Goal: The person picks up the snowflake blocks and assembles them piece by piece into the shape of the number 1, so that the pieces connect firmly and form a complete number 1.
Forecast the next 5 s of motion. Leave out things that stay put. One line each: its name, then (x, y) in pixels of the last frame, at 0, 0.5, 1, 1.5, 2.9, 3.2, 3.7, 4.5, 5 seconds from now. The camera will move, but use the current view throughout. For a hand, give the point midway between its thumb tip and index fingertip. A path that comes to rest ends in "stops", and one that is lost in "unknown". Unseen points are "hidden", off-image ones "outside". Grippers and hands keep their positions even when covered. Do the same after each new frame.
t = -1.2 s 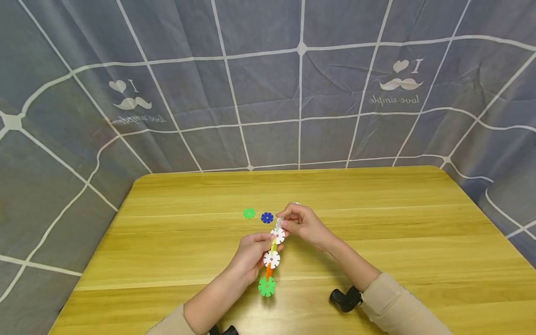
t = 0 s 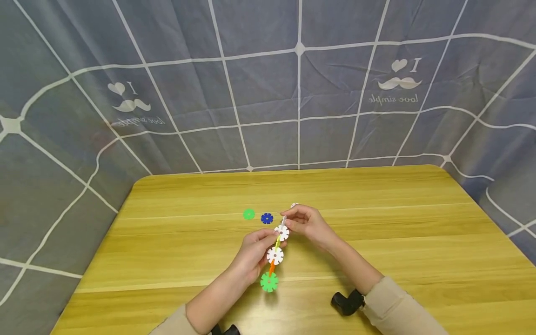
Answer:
chain of snowflake blocks: (275, 255) (279, 262) (282, 266) (281, 266) (279, 265) (278, 266) (279, 267) (276, 270) (276, 270)
pale lilac snowflake block: (283, 221) (282, 225) (284, 228) (283, 228) (281, 228) (281, 228) (282, 229) (285, 235) (284, 236)
white snowflake block: (295, 206) (295, 206) (295, 206) (295, 206) (295, 210) (288, 212) (283, 216) (286, 223) (286, 224)
right hand: (281, 220) (280, 224) (281, 225) (297, 211) (292, 209) (286, 212) (280, 215) (285, 222) (285, 222)

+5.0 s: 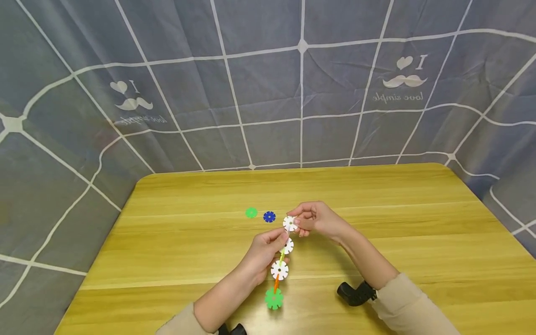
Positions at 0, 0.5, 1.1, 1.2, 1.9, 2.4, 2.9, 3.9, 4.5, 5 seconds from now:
chain of snowflake blocks: (280, 269) (281, 268) (282, 264) (281, 264) (279, 267) (274, 266) (267, 259) (264, 257) (266, 259) (268, 260)
pale lilac snowflake block: (287, 234) (286, 234) (286, 232) (286, 232) (283, 237) (278, 237) (270, 233) (265, 231) (268, 234) (271, 235)
white snowflake block: (290, 223) (287, 224) (287, 221) (288, 222) (284, 227) (280, 226) (270, 223) (266, 222) (268, 224) (272, 226)
blue snowflake block: (269, 217) (269, 217) (269, 217) (269, 217) (269, 217) (269, 217) (269, 217) (272, 217) (279, 217) (282, 212)
left hand: (286, 232) (284, 231) (284, 229) (284, 229) (282, 231) (278, 231) (269, 228) (264, 227) (267, 229) (270, 230)
right hand: (288, 221) (287, 220) (287, 219) (287, 220) (283, 225) (278, 224) (277, 212) (269, 220) (275, 216) (278, 210)

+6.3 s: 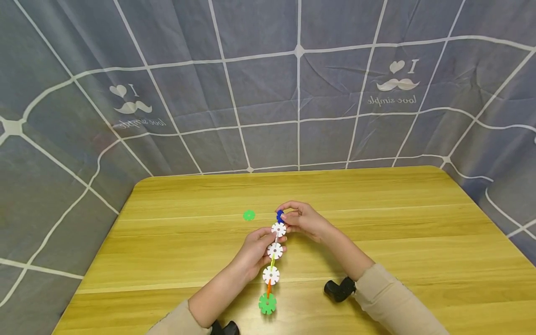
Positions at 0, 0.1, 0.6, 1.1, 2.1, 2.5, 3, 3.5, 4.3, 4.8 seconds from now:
chain of snowflake blocks: (273, 263) (273, 263) (273, 264) (272, 264) (278, 259) (281, 259) (284, 263) (279, 263) (264, 266) (258, 266)
pale lilac snowflake block: (276, 239) (276, 239) (276, 239) (276, 240) (280, 234) (283, 234) (284, 238) (279, 239) (264, 241) (258, 242)
white snowflake block: (279, 229) (278, 229) (278, 229) (278, 229) (282, 224) (284, 224) (284, 228) (280, 229) (265, 231) (259, 232)
blue snowflake block: (281, 217) (280, 217) (279, 218) (279, 220) (282, 216) (284, 215) (282, 216) (280, 217) (263, 216) (258, 218)
left hand: (277, 234) (277, 233) (277, 233) (275, 234) (280, 229) (283, 225) (286, 221) (281, 221) (265, 224) (258, 224)
right hand: (276, 215) (276, 215) (274, 213) (274, 214) (278, 210) (280, 211) (277, 216) (278, 210) (258, 211) (247, 213)

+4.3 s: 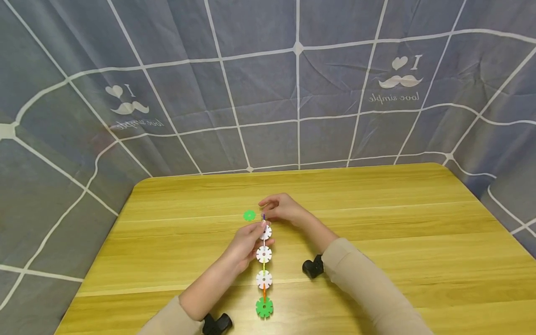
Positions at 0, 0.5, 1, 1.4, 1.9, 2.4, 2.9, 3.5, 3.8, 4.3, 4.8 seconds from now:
chain of snowflake blocks: (264, 266) (258, 266) (255, 266) (254, 266) (256, 267) (262, 268) (263, 269) (263, 268) (262, 269) (265, 262) (267, 255)
green snowflake block: (249, 216) (249, 216) (249, 215) (255, 212) (261, 212) (264, 207) (267, 209) (266, 212) (268, 215) (268, 214) (268, 210)
right hand: (258, 211) (247, 213) (248, 216) (253, 214) (258, 211) (262, 204) (265, 207) (264, 209) (264, 213) (265, 211) (265, 206)

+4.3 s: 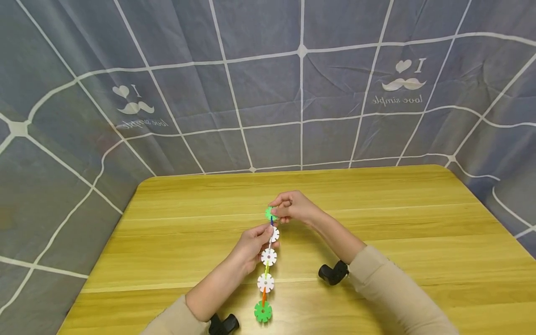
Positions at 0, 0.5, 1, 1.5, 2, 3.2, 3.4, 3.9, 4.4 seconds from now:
chain of snowflake blocks: (268, 262) (270, 254) (277, 247) (269, 231) (267, 224) (276, 213) stops
pale lilac snowflake block: (271, 245) (271, 240) (276, 234) (266, 219) (265, 213) (274, 204) stops
white snowflake block: (273, 234) (273, 230) (274, 225) (264, 211) (261, 205) (271, 194) stops
blue snowflake block: (272, 221) (272, 217) (273, 214) (262, 200) (259, 195) (270, 185) (271, 184) (274, 185) (274, 188)
green snowflake block: (271, 214) (271, 211) (272, 205) (260, 191) (255, 187) (268, 178) (269, 176) (273, 178) (273, 182)
left hand: (272, 227) (271, 222) (269, 218) (258, 205) (254, 200) (265, 189) (267, 188) (269, 188) (271, 191)
right hand: (268, 211) (268, 206) (271, 203) (276, 217) (275, 234) (279, 220) stops

